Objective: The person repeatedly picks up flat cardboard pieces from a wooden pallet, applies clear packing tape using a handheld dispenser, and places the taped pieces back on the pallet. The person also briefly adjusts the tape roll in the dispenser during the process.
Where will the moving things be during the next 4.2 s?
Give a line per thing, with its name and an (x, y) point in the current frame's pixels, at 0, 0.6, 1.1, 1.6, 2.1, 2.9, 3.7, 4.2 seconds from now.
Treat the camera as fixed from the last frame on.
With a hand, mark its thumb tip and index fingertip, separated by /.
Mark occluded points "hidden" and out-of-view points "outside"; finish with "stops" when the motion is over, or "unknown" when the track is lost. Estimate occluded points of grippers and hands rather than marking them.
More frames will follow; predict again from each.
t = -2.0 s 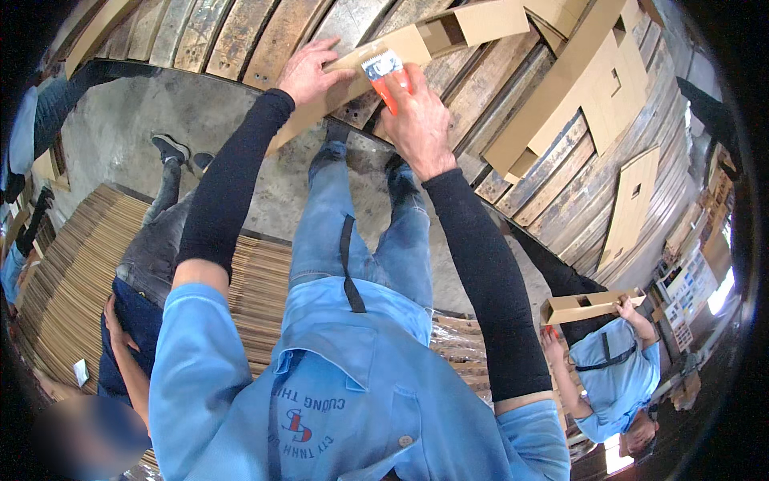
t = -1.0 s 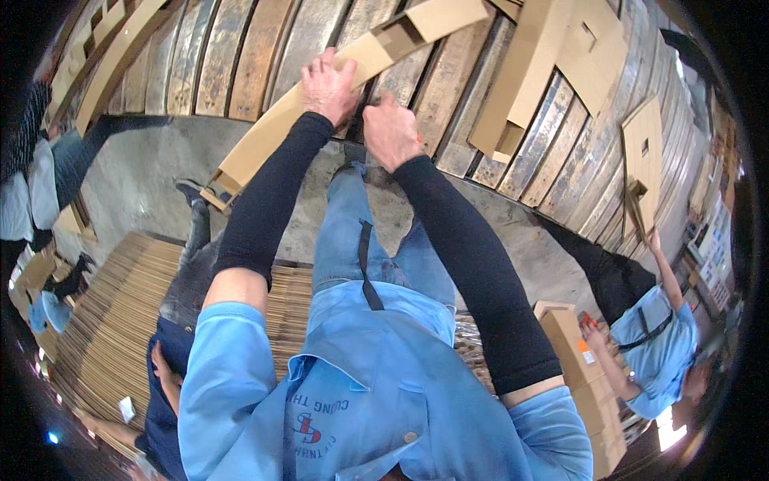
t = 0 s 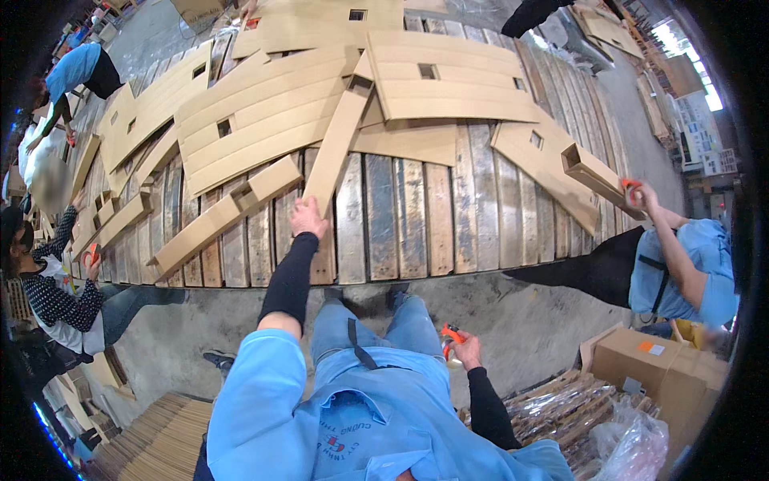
orange tape dispenser: (452, 339) (506, 285) (496, 291) (519, 319) (500, 368) (519, 266) (493, 243) (503, 238)
roll of clear packing tape: (448, 352) (503, 297) (495, 303) (508, 324) (490, 370) (512, 279) (484, 258) (493, 251)
folded cardboard tube with cutouts: (339, 138) (314, 218) (283, 221) (291, 264) stops
creased cardboard piece with cutouts: (451, 78) (451, 78) (451, 78) (451, 78) (465, 138) (479, 211) (461, 247) (472, 242)
left hand: (325, 221)/(310, 201) (257, 329)/(245, 311) (222, 275)/(198, 268) (424, 204)/(406, 189) (450, 221)/(454, 208) (372, 280)/(378, 276) (436, 244)/(417, 231) (458, 277)/(449, 260)
right hand: (449, 342)/(458, 333) (504, 284)/(508, 275) (497, 294)/(503, 282) (517, 326)/(514, 325) (498, 374)/(493, 373) (516, 272)/(507, 264) (487, 253)/(487, 240) (498, 246)/(495, 238)

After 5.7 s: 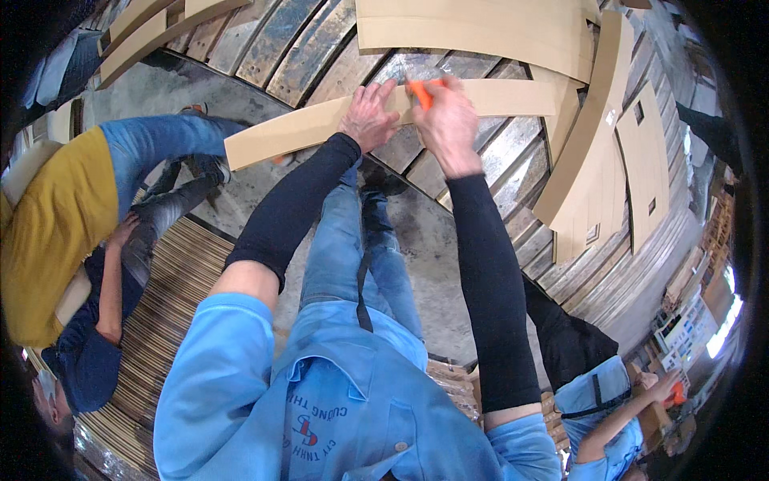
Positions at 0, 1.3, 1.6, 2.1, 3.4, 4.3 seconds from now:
orange tape dispenser: (421, 93) (425, 135) (451, 164) (443, 138) (514, 257) (506, 264)
creased cardboard piece with cutouts: (390, 108) (414, 137) (409, 138) (398, 126) (399, 90) outside
left hand: (393, 132)/(392, 119) (406, 162)/(409, 130) (413, 164)/(405, 140) (401, 121)/(386, 109) (390, 114)/(395, 88) (553, 79)/(534, 51)
right hand: (419, 104)/(427, 92) (424, 150)/(431, 140) (454, 188)/(453, 170) (447, 173)/(445, 147) (511, 265)/(519, 253) (500, 280)/(510, 270)

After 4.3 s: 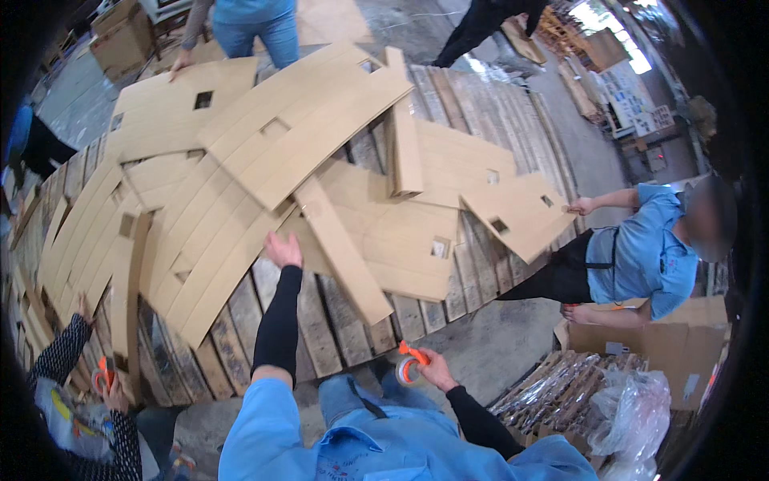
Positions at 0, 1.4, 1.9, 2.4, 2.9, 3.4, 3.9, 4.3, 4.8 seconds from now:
orange tape dispenser: (411, 357) (468, 338) (492, 304) (499, 291) (531, 281) (498, 257) (472, 305) (493, 284) (496, 302)
roll of clear packing tape: (408, 370) (465, 349) (490, 314) (496, 301) (524, 284) (492, 257) (470, 315) (486, 299) (491, 315)
creased cardboard piece with cutouts: (373, 234) (373, 246) (372, 245) (377, 243) (437, 295) (443, 331) (478, 330) (463, 311) (468, 294)
left hand: (301, 236)/(277, 234) (349, 251)/(322, 262) (340, 258)/(321, 265) (348, 253)/(329, 257) (446, 318)/(434, 314) (470, 340)/(463, 336) (473, 367)/(468, 365) (467, 339)/(452, 342) (466, 328)/(445, 323)
right hand: (416, 371)/(421, 355) (472, 343)/(472, 338) (494, 313)/(491, 307) (502, 299)/(499, 293) (533, 283)/(524, 278) (502, 258)/(490, 254) (472, 310)/(469, 313) (492, 292)/(486, 290) (496, 311)/(488, 303)

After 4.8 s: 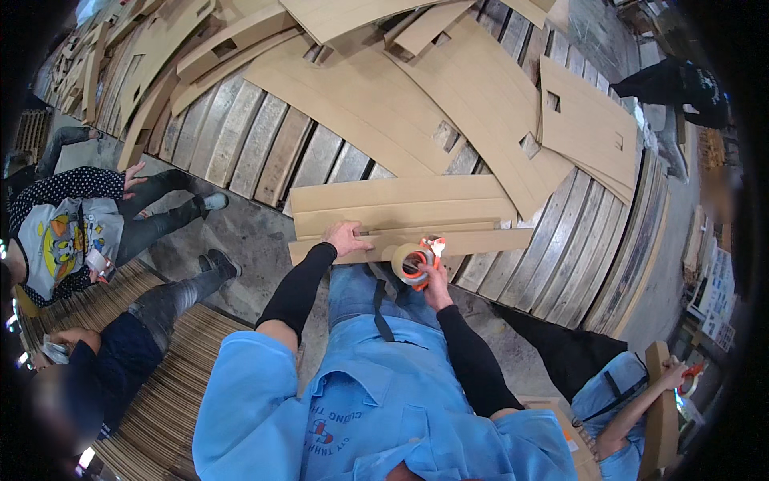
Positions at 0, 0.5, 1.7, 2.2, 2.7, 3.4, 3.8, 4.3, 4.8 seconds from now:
orange tape dispenser: (429, 256) (414, 258) (445, 305) (474, 227) (481, 227) (474, 245) (492, 265) (478, 226) (489, 305)
roll of clear packing tape: (412, 263) (400, 264) (428, 307) (456, 235) (466, 241) (479, 272) (486, 290) (485, 251) (496, 322)
creased cardboard piece with cutouts: (406, 219) (409, 219) (406, 237) (420, 236) (435, 234) (443, 233) (447, 234) stops
left hand: (371, 249)/(362, 230) (378, 203)/(370, 181) (379, 261)/(376, 236) (404, 253)/(403, 244) (441, 249)/(438, 241) (446, 253)/(446, 240) (449, 253)/(449, 242) (454, 255)/(453, 242) (455, 250)/(455, 239)
right hand: (420, 263)/(421, 250) (405, 264)/(411, 252) (434, 310)/(438, 294) (468, 234)/(467, 222) (476, 241)/(489, 224) (475, 256)/(478, 247) (487, 279)/(497, 261) (479, 235)/(487, 232) (491, 303)/(494, 296)

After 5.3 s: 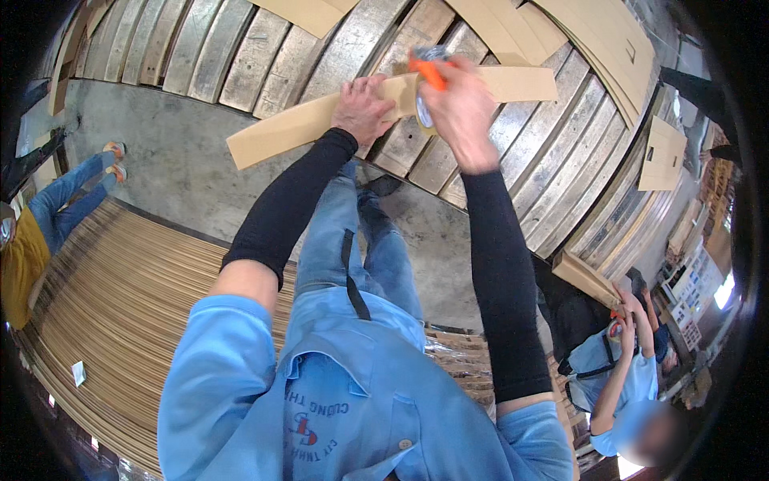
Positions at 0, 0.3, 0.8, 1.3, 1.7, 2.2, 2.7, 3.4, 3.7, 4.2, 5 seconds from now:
orange tape dispenser: (429, 70) (424, 106) (432, 165) (556, 233) (585, 342) (572, 389) (600, 391) (613, 374) (617, 365) (644, 336) (636, 341)
roll of clear packing tape: (427, 108) (449, 139) (488, 204) (523, 276) (542, 373) (527, 401) (555, 404) (571, 388) (574, 381) (625, 345) (622, 342)
creased cardboard piece with cutouts: (392, 97) (392, 105) (396, 100) (410, 145) (413, 85) stops
left hand: (391, 123)/(389, 108) (390, 128)/(390, 113) (394, 123)/(391, 108) (398, 170)/(400, 156) (589, 278)/(605, 211) (567, 411)/(583, 382) (606, 410)/(611, 385) (619, 386)/(628, 371) (618, 380)/(631, 363) (621, 358)/(641, 323) (624, 334)/(638, 324)
right hand: (430, 91)/(440, 77) (425, 119)/(432, 108) (432, 169)/(438, 160) (558, 276)/(545, 227) (575, 367)/(588, 331) (558, 398)/(565, 370) (582, 402)/(595, 370) (592, 386)/(619, 347) (598, 377)/(617, 340) (624, 360)/(647, 323) (615, 365)/(637, 333)

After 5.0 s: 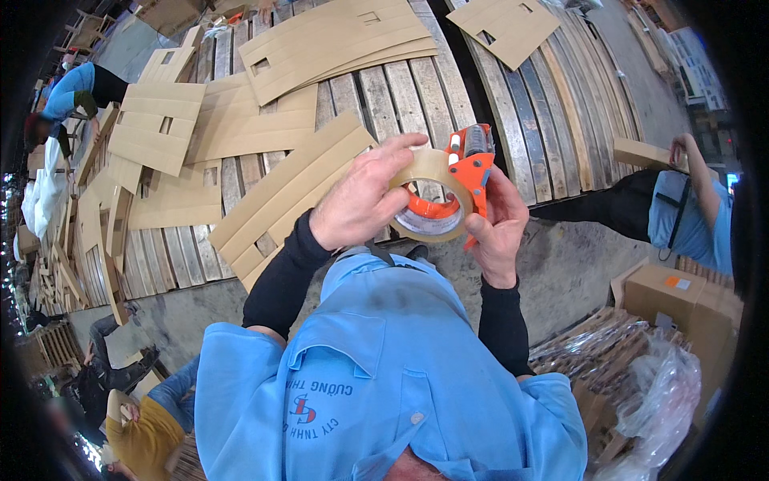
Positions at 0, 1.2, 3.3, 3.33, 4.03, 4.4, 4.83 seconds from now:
orange tape dispenser: (470, 168) (515, 171) (561, 167) (564, 166) (566, 155) (574, 156) (579, 154)
roll of clear packing tape: (429, 196) (465, 196) (525, 176) (526, 175) (537, 177) (541, 169) (559, 176)
left hand: (397, 193)/(420, 162) (444, 183)/(464, 168) (527, 187)/(510, 159) (529, 187)/(511, 160) (531, 187)/(523, 159) (530, 179)/(525, 151) (547, 184)/(547, 145)
right hand: (465, 221)/(483, 160) (523, 192)/(540, 156) (560, 182)/(567, 160) (562, 183)/(569, 159) (572, 182)/(569, 150) (577, 181)/(577, 152) (587, 174)/(578, 156)

